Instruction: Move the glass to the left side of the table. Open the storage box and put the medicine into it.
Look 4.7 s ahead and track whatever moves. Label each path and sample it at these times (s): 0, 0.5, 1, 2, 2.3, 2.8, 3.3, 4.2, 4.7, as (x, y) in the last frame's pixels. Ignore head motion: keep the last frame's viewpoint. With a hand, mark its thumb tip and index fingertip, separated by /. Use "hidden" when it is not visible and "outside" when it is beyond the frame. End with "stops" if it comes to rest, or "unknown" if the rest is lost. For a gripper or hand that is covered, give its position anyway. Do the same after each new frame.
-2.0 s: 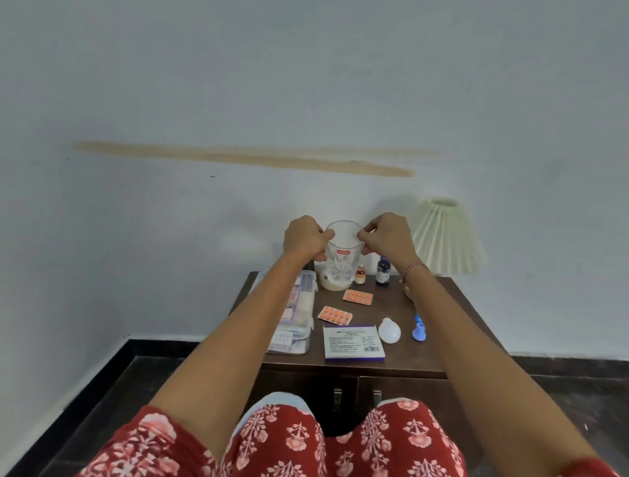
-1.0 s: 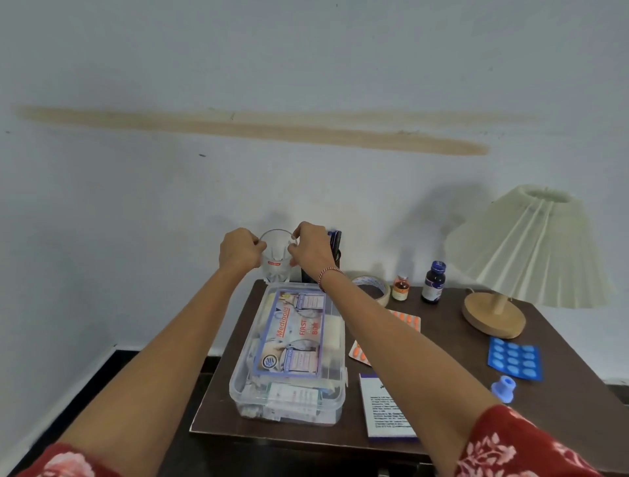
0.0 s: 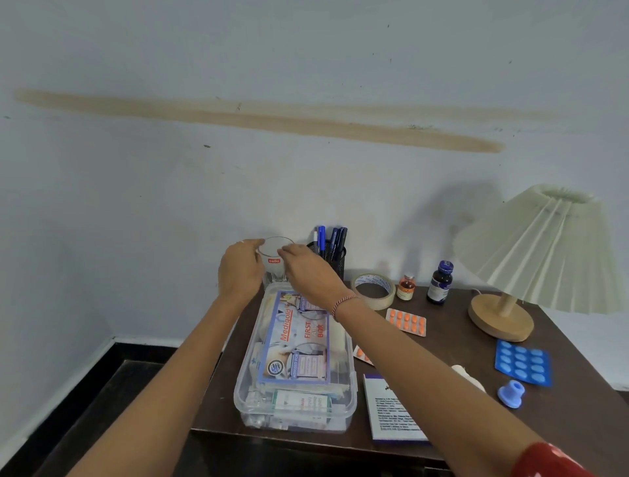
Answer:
left hand: (253, 248)/(257, 236) (261, 265)/(260, 239) (298, 281)/(279, 248) (334, 366)/(310, 333) (331, 367)/(311, 335) (364, 386)/(337, 365) (346, 375)/(320, 348) (357, 420)/(357, 393) (315, 404)/(336, 365)
right hand: (286, 260)/(280, 241) (277, 273)/(280, 243) (310, 295)/(316, 257) (340, 363)/(338, 330) (341, 349)/(338, 337) (341, 330)/(342, 313) (340, 329)/(342, 308) (362, 291)/(354, 291) (357, 290)/(346, 286)

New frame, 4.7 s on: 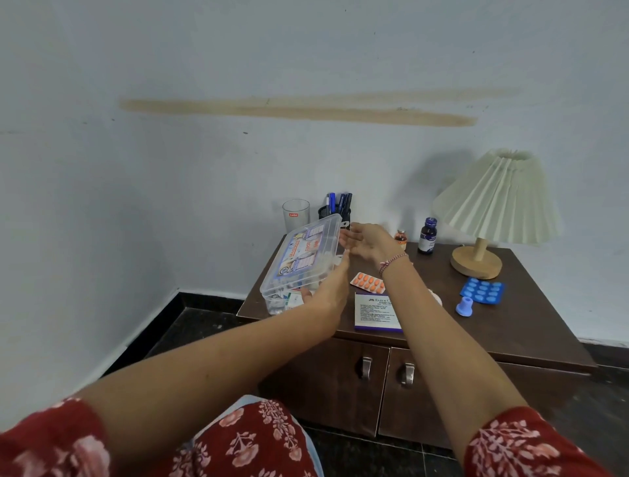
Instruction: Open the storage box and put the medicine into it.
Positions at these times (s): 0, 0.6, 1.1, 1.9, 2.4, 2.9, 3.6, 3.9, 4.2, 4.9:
clear plastic storage box with hinged lid: (302, 266) (304, 269) (303, 272) (301, 271) (303, 276) (301, 278) (308, 277) (310, 278) (312, 278) (317, 278)
left hand: (316, 300)/(332, 280) (317, 317)/(335, 290) (286, 318)/(303, 286) (287, 304)/(303, 285) (233, 275)/(230, 279) (214, 284)/(215, 292) (225, 291)/(230, 291) (231, 296)/(235, 298) (235, 296)/(240, 299) (251, 289)/(248, 282)
right hand: (350, 231)/(342, 229) (349, 265)/(347, 252) (344, 272)/(348, 262) (322, 287)/(313, 275) (279, 308)/(275, 287) (241, 288)/(243, 286) (251, 293)/(251, 287) (256, 298)/(254, 289) (260, 304)/(256, 291) (256, 293)/(253, 285)

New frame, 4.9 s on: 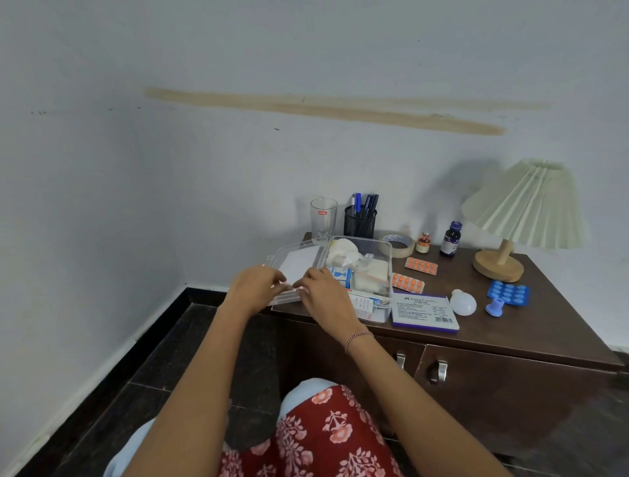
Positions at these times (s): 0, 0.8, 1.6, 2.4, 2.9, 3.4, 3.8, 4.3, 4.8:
blue pill blister pack: (508, 293) (508, 293) (508, 293) (508, 280) (464, 260) (404, 251) (374, 257) (375, 265) (382, 266)
left hand: (291, 283)/(285, 276) (411, 238)/(415, 239) (496, 249)/(486, 265) (485, 250)/(483, 265) (437, 237)/(441, 244) (375, 230)/(382, 239) (349, 234)/(351, 246) (353, 238)/(350, 249) (392, 235)/(392, 240)
right hand: (298, 287)/(293, 280) (428, 243)/(421, 244) (539, 276)/(538, 276) (529, 282)/(527, 273) (475, 266)/(474, 259) (415, 253)/(416, 245) (388, 251)/(386, 245) (388, 251)/(383, 250) (423, 251)/(415, 247)

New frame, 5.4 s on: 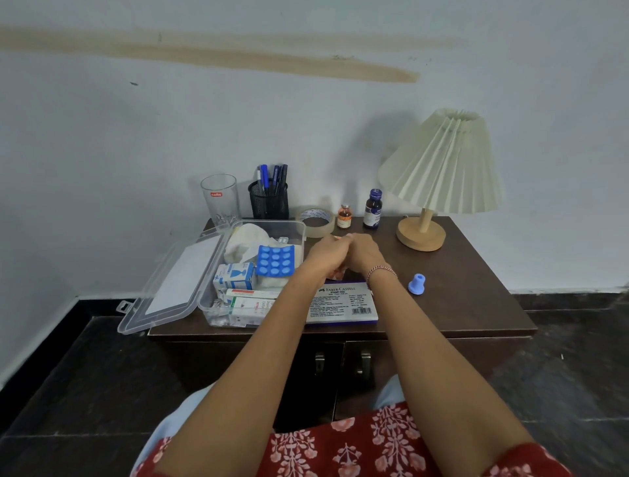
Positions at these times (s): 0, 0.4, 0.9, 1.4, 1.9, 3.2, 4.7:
orange pill blister pack: (337, 274) (337, 274) (350, 262) (347, 238) (303, 226) (270, 256) (270, 256)
orange pill blister pack: (344, 245) (344, 245) (344, 245) (344, 245) (344, 245) (344, 245) (345, 226)
left hand: (346, 231)/(339, 239) (343, 228)/(333, 228) (342, 230)/(338, 237) (328, 223)/(320, 224) (277, 209)/(287, 210) (317, 213)/(325, 218) (336, 210)/(344, 218)
right hand: (342, 256)/(344, 252) (375, 244)/(369, 241) (366, 254)/(359, 246) (362, 226)/(369, 220) (330, 220)/(331, 216) (358, 224)/(345, 222) (364, 220)/(361, 213)

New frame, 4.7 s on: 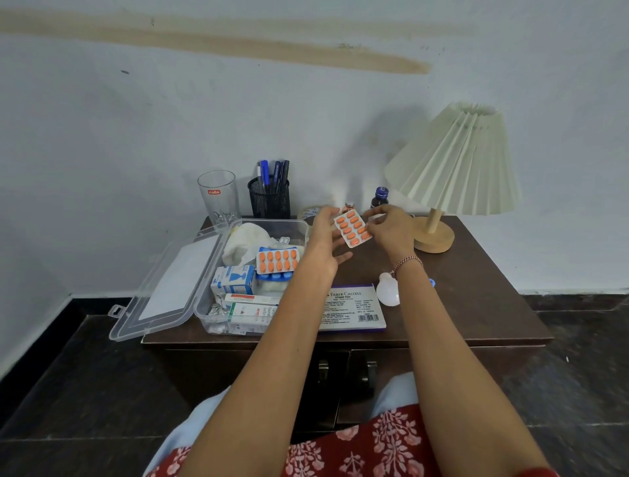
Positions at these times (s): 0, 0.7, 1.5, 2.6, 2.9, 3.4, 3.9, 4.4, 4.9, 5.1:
orange pill blister pack: (352, 228) (292, 237) (278, 260) (289, 246) stops
small amber bottle with orange label: (349, 207) (349, 207) (349, 207) (352, 212) (356, 213) (359, 228) (317, 224) (279, 252) (280, 279) (280, 279)
left hand: (341, 211)/(350, 220) (276, 220)/(281, 221) (260, 232)/(259, 233) (343, 195)/(349, 202) (346, 209)/(354, 214) (365, 220)/(355, 215) (315, 213)/(310, 215) (269, 245)/(267, 248) (265, 272)/(260, 272) (266, 275)/(261, 275)
right hand: (371, 221)/(367, 213) (317, 230)/(311, 227) (296, 251)/(292, 248) (360, 219)/(355, 215) (359, 219)/(356, 217) (358, 231)/(359, 228) (316, 235)/(319, 220) (280, 269)/(288, 253) (281, 286)/(287, 267) (282, 286)/(287, 266)

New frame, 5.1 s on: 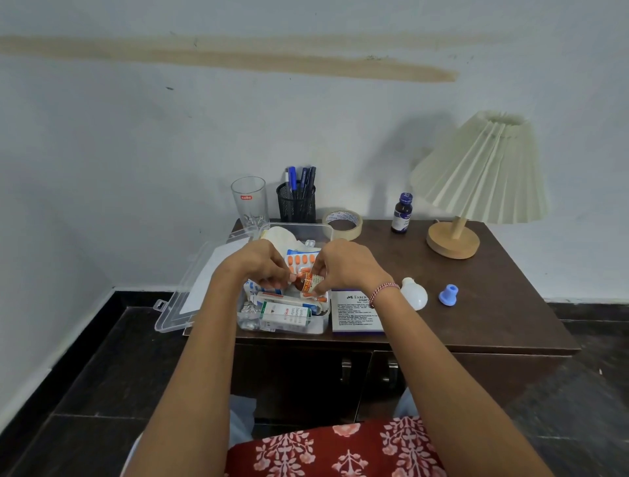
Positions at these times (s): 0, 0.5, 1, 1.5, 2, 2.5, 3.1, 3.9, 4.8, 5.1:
orange pill blister pack: (301, 261) (301, 261) (301, 261) (301, 261) (306, 250) stops
orange pill blister pack: (308, 292) (308, 292) (308, 292) (308, 292) (308, 292) (308, 292) (303, 266) (308, 254) (319, 259) (319, 259)
small amber bottle with orange label: (308, 281) (307, 269) (308, 288) stops
left hand: (294, 277)/(289, 277) (291, 266)/(289, 263) (293, 284)/(288, 279) (294, 283)/(288, 272) (297, 256)/(292, 250) (297, 256)/(297, 251) (294, 243)/(298, 233) (292, 238)/(292, 231) (384, 202)/(384, 210) (395, 208)/(403, 216)
right hand: (309, 288)/(313, 269) (311, 272)/(315, 252) (311, 293)/(313, 272) (309, 291)/(314, 276) (315, 254)/(320, 246) (317, 259)/(323, 249) (316, 255)/(322, 250) (313, 236)/(313, 230) (398, 219)/(412, 211) (402, 214)/(406, 217)

